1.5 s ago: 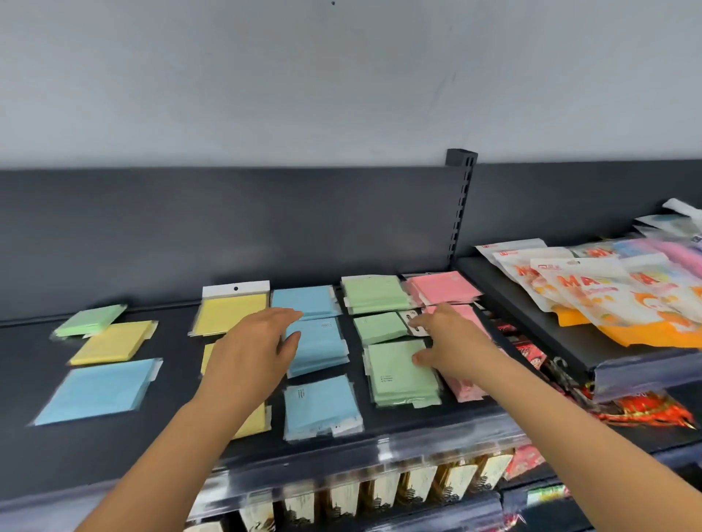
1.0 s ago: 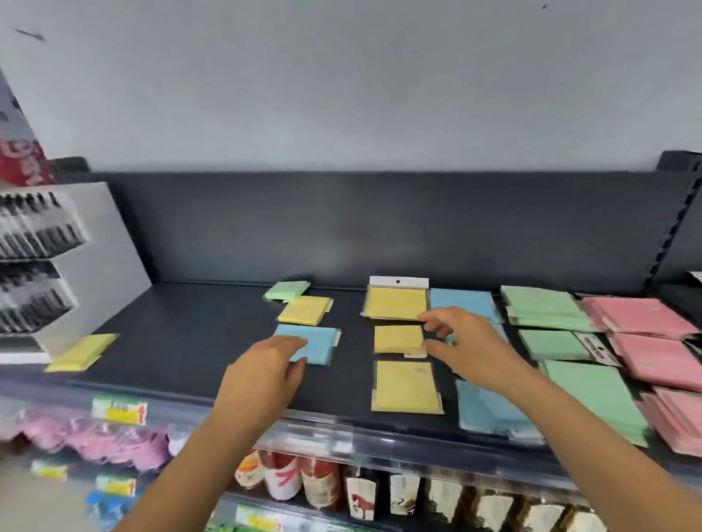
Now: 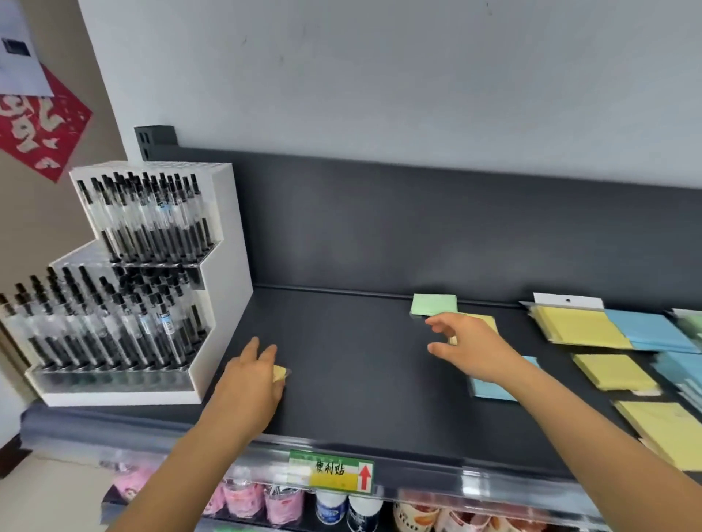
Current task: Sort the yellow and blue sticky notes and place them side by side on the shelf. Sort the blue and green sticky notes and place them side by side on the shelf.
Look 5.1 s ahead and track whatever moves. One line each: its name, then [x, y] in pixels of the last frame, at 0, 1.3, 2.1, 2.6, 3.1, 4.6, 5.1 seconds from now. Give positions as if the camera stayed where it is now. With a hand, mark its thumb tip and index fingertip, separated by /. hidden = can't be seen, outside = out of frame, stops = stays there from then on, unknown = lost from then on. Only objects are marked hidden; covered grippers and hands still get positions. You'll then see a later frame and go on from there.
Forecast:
small yellow sticky note pack: [279, 374] [351, 352] [499, 377] [697, 462] outside [635, 373] hidden
square yellow sticky note pack: [479, 324] [468, 327] [649, 384] outside [686, 437] [699, 440] [699, 440]
blue sticky note pack: [496, 385] [496, 385] [496, 385] [496, 385] [496, 385] [496, 385] [447, 373]
left hand: [284, 370]/[272, 335] [355, 352]/[352, 329] [488, 380]/[506, 347] [662, 468]/[687, 444] [659, 453]/[692, 421] [577, 383]/[520, 332] [474, 368]/[448, 344]
right hand: [428, 344]/[425, 319] [498, 335]/[479, 328] [700, 419]/[668, 379] outside outside/[698, 435] [608, 325]/[588, 303] [511, 316]/[497, 295]

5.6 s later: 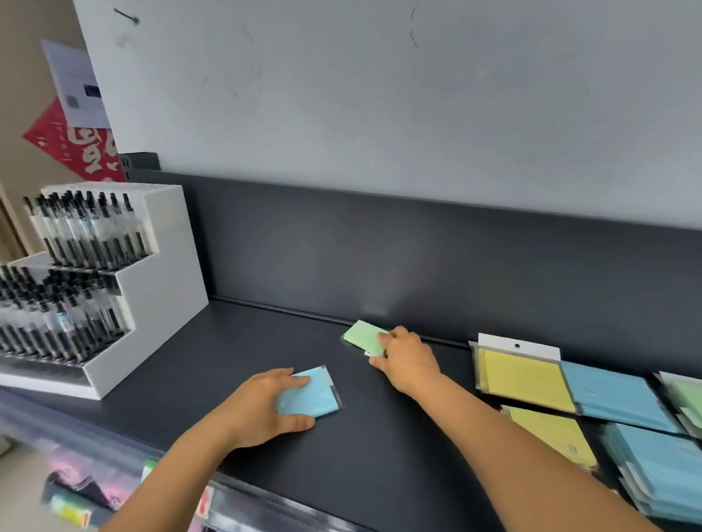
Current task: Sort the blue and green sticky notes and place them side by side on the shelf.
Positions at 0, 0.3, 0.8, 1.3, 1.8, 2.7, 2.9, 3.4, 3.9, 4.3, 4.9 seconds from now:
blue sticky note pack: [307, 395] [313, 392] [418, 335] [594, 377] outside outside outside [692, 359] [637, 400] [623, 396] [623, 396]
small green sticky note pack: [366, 338] [376, 353] [486, 342] outside outside outside stops
left hand: [318, 422]/[312, 371] [322, 417]/[313, 372] [433, 363]/[412, 320] [621, 423]/[582, 353] outside outside outside outside/[661, 315] [647, 422]/[625, 371] [695, 387]/outside outside
right hand: [371, 355]/[382, 337] [379, 375]/[395, 355] [486, 374]/[498, 327] outside outside outside outside outside outside outside outside

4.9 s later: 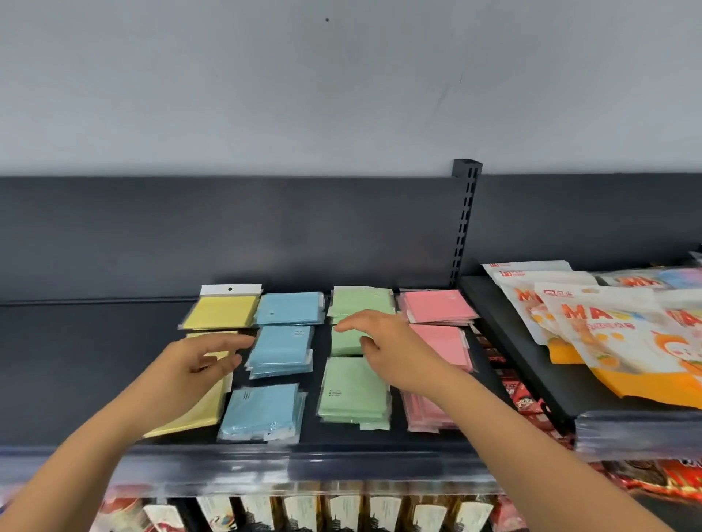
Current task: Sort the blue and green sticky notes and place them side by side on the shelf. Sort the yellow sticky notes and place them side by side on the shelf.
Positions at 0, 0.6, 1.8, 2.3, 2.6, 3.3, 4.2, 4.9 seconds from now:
stack of square yellow sticky notes: [197, 410] [197, 410] [129, 393] [99, 396] [100, 395] outside outside outside
left hand: [239, 359]/[264, 341] [149, 392]/[155, 356] [95, 395]/[87, 339] [64, 393]/[79, 374] [67, 393]/[77, 380] outside outside outside
right hand: [366, 336]/[333, 326] [238, 373]/[219, 346] [136, 399]/[167, 338] [115, 397]/[113, 364] [110, 396]/[118, 359] outside/[50, 330] outside outside

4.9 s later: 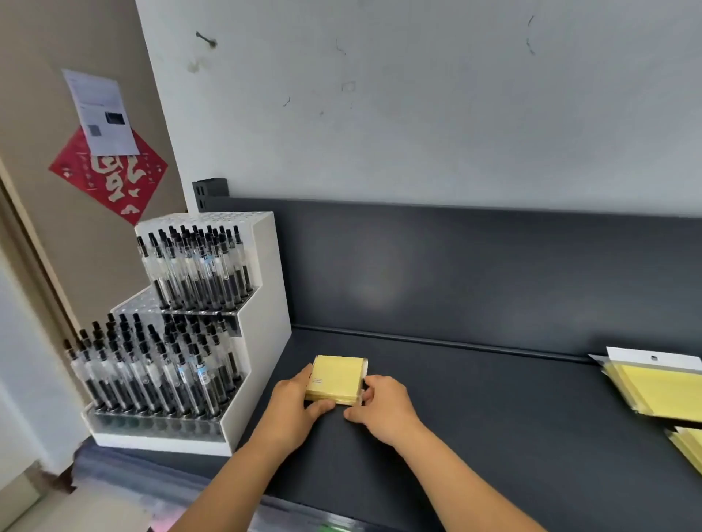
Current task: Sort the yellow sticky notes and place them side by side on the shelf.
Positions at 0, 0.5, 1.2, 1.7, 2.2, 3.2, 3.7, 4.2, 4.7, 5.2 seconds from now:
stack of square yellow sticky notes: [337, 378] [336, 377] [356, 382] [356, 382] [356, 382] [341, 379] stops
stack of small yellow sticky notes: [689, 446] [689, 446] [689, 446] outside [572, 410] [391, 338] [350, 343] stops
left hand: [332, 398]/[323, 364] [328, 404]/[299, 358] [697, 469]/[644, 406] outside [568, 413]/[554, 377] [342, 405]/[344, 364] [335, 392]/[342, 361] [338, 393]/[344, 361] [340, 392]/[345, 361] [350, 374]/[347, 341]
right hand: [343, 410]/[353, 396] [344, 403]/[355, 390] outside outside [597, 441]/[599, 393] [395, 343]/[403, 325] [358, 344]/[359, 338] [360, 336]/[374, 323] [356, 339]/[372, 326] [408, 349]/[412, 330]

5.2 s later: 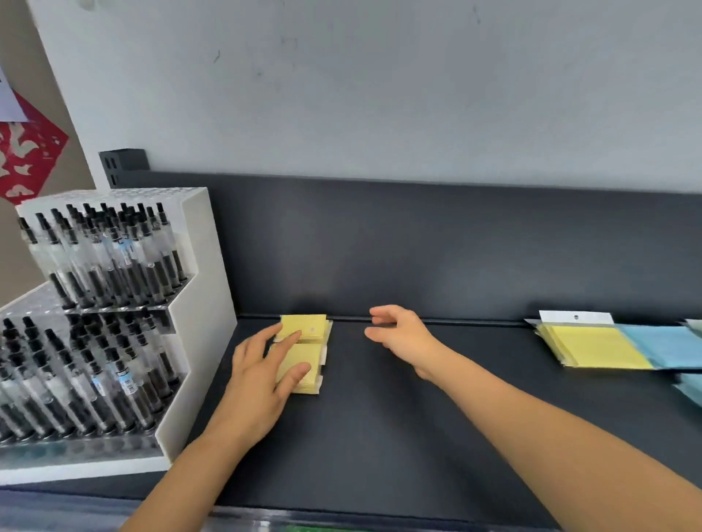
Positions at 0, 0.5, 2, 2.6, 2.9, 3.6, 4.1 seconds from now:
large yellow sticky notes with white hang tab: [592, 343] [592, 343] [547, 354] [497, 359] [481, 364] [286, 431] [288, 440]
left hand: [308, 361]/[303, 327] [564, 357]/[518, 336] [567, 365]/[561, 330] [524, 366]/[483, 348] [502, 363]/[466, 352] [276, 425]/[269, 417] [261, 432]/[240, 420]
right hand: [366, 330]/[368, 310] [618, 324]/[625, 306] [592, 359]/[578, 318] [544, 369]/[532, 345] [525, 370]/[509, 354] [314, 423]/[312, 420] [306, 438]/[310, 421]

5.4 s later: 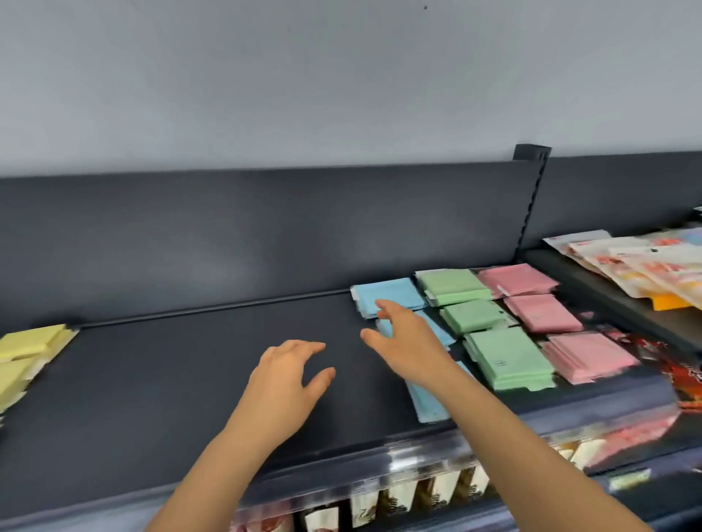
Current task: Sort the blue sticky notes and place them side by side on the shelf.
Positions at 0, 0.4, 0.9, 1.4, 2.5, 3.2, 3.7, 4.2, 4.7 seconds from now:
stack of small blue sticky notes: [431, 401] [431, 401] [449, 395] [332, 366] [128, 320] [128, 330] [134, 328] [122, 328] [110, 329]
left hand: [334, 362]/[327, 331] [438, 386]/[414, 353] [450, 405]/[436, 361] [324, 380]/[307, 332] [112, 320]/[108, 306] [102, 337]/[113, 327] [111, 337]/[122, 319] [122, 312]/[120, 295] [279, 342]/[286, 319]
right hand: [361, 326]/[374, 294] [438, 364]/[439, 333] [455, 416]/[435, 384] [344, 378]/[332, 323] [150, 323]/[161, 298] [147, 327]/[156, 318] [158, 323]/[178, 306] [183, 320]/[210, 307] [392, 301]/[402, 281]

